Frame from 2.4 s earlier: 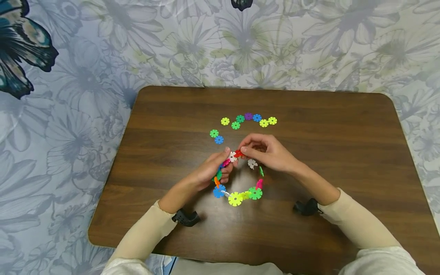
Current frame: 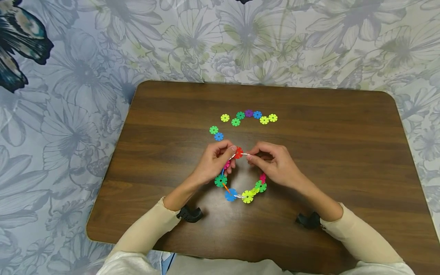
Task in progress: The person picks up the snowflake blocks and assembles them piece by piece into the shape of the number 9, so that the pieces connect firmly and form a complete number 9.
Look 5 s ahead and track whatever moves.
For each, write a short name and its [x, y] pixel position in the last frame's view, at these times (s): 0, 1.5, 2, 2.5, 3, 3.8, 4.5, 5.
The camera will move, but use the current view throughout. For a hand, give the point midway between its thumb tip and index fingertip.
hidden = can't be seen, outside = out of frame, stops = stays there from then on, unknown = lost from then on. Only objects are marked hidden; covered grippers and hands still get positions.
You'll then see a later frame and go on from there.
multicolored snowflake block assembly: [241, 176] [241, 159] [234, 168] [235, 168] [238, 168] [234, 166] [237, 167] [240, 170]
yellow snowflake block: [264, 120] [264, 120] [264, 120] [264, 120] [264, 120] [263, 120] [255, 128] [247, 143]
left hand: [231, 153] [227, 140] [236, 149] [230, 146] [229, 143] [221, 145] [226, 146] [231, 147]
right hand: [242, 160] [254, 148] [248, 158] [244, 155] [245, 155] [259, 120] [253, 127] [247, 143]

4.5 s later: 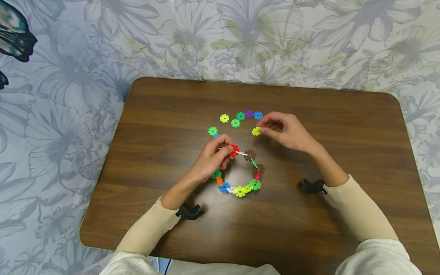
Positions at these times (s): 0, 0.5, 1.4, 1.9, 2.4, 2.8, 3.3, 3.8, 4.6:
multicolored snowflake block assembly: [238, 173] [240, 176] [242, 180] [240, 181] [242, 175] [242, 177] stops
yellow snowflake block: [256, 131] [249, 148] [245, 157] [244, 157] [243, 151] [243, 151] [242, 150] [245, 151] [244, 156]
yellow snowflake block: [275, 119] [275, 119] [275, 119] [275, 119] [274, 119] [274, 119] [271, 124] [261, 141] [252, 151]
left hand: [226, 150] [231, 152] [233, 156] [234, 156] [239, 156] [237, 157] [238, 155] [239, 156] [241, 159]
right hand: [255, 130] [249, 148] [247, 159] [245, 159] [256, 130] [269, 119] [268, 122] [258, 135] [248, 150]

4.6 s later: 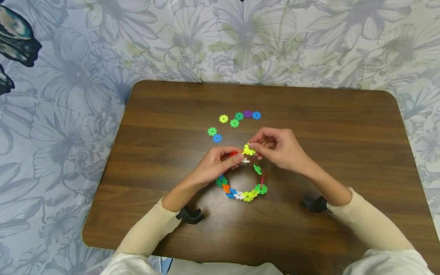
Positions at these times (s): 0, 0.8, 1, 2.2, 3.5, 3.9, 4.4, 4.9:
multicolored snowflake block assembly: [242, 177] [238, 180] [236, 183] [234, 185] [236, 187] [238, 182] [238, 183] [234, 184]
yellow snowflake block: [242, 154] [235, 162] [230, 164] [228, 161] [229, 162] [231, 167] hidden hidden
yellow snowflake block: [249, 149] [242, 154] [237, 156] [234, 155] [236, 157] [237, 160] [232, 158] [228, 159]
light green snowflake block: [234, 123] [234, 123] [234, 123] [242, 134] [240, 152] [240, 153] [235, 149] [231, 148]
left hand: [239, 158] [235, 156] [230, 158] [228, 156] [230, 156] [235, 155] [234, 156] [229, 152]
right hand: [245, 149] [240, 141] [240, 126] [238, 133] [241, 153] [239, 152] [239, 128] [232, 117]

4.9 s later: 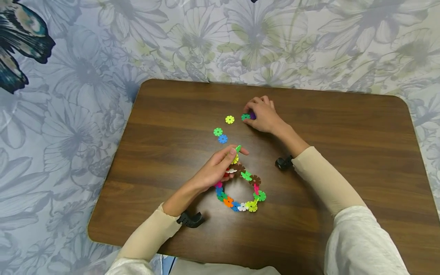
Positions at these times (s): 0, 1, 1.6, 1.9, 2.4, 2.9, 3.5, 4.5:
light green snowflake block: [238, 149] [240, 150] [244, 151] [244, 152] hidden hidden hidden [244, 157]
dark green snowflake block: [245, 117] [248, 135] [249, 144] [248, 146] [251, 152] [254, 154] [255, 154] [249, 151]
left hand: [236, 153] [236, 156] [238, 157] [237, 158] [240, 163] [243, 164] [244, 164] [241, 154]
right hand: [238, 118] [243, 133] [244, 140] [245, 144] [248, 151] [250, 152] [252, 152] [255, 125]

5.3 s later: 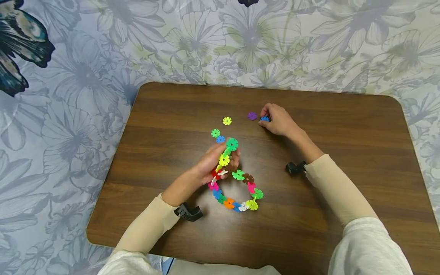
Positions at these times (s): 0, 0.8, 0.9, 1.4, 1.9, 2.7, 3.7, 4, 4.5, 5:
multicolored snowflake block assembly: [235, 185] [234, 187] [234, 188] [232, 189] [235, 190] [238, 179] [242, 182] [251, 175] [243, 178] [245, 182]
yellow snowflake block: [219, 168] [223, 170] [223, 170] [220, 172] [221, 170] [223, 166] [228, 168] [234, 167] [229, 163] [231, 169]
yellow snowflake block: [224, 160] [229, 164] [229, 164] [226, 164] [225, 168] [226, 157] [231, 159] [233, 158] [232, 154] [232, 160]
light green snowflake block: [228, 151] [235, 156] [235, 157] [233, 158] [231, 162] [229, 148] [233, 151] [233, 150] [234, 146] [234, 152]
dark green snowflake block: [232, 144] [242, 151] [242, 152] [240, 153] [239, 158] [233, 141] [236, 144] [232, 142] [236, 139] [237, 145]
blue snowflake block: [265, 119] [249, 142] [248, 144] [246, 147] [242, 155] [234, 133] [238, 137] [231, 134] [238, 130] [236, 137]
left hand: [229, 147] [234, 151] [234, 152] [232, 155] [232, 157] [226, 143] [235, 146] stops
right hand: [255, 120] [248, 141] [248, 143] [245, 148] [243, 155] [238, 169] [240, 173] [243, 166] [240, 165] [239, 169]

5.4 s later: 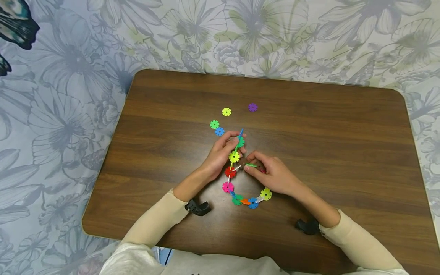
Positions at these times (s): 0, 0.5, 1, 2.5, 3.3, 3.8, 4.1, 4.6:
multicolored snowflake block assembly: [246, 180] [243, 178] [242, 177] [242, 178] [239, 173] [240, 169] stops
yellow snowflake block: [232, 166] [229, 164] [227, 162] hidden [230, 159] [235, 153] stops
yellow snowflake block: [234, 157] [231, 155] [230, 153] [229, 151] [234, 151] [240, 147] stops
light green snowflake block: [237, 148] [234, 147] [232, 145] hidden [237, 145] [245, 142] stops
dark green snowflake block: [240, 142] [238, 141] [235, 139] [235, 141] [241, 140] [250, 138] stops
blue snowflake block: [241, 134] [239, 132] [236, 130] [238, 133] [243, 134] [254, 132] stops
left hand: [236, 137] [233, 135] [230, 134] [233, 138] [251, 196] [249, 188] stops
right hand: [240, 167] [253, 169] [256, 172] [255, 184] [258, 178] [259, 176] [258, 175] [256, 180]

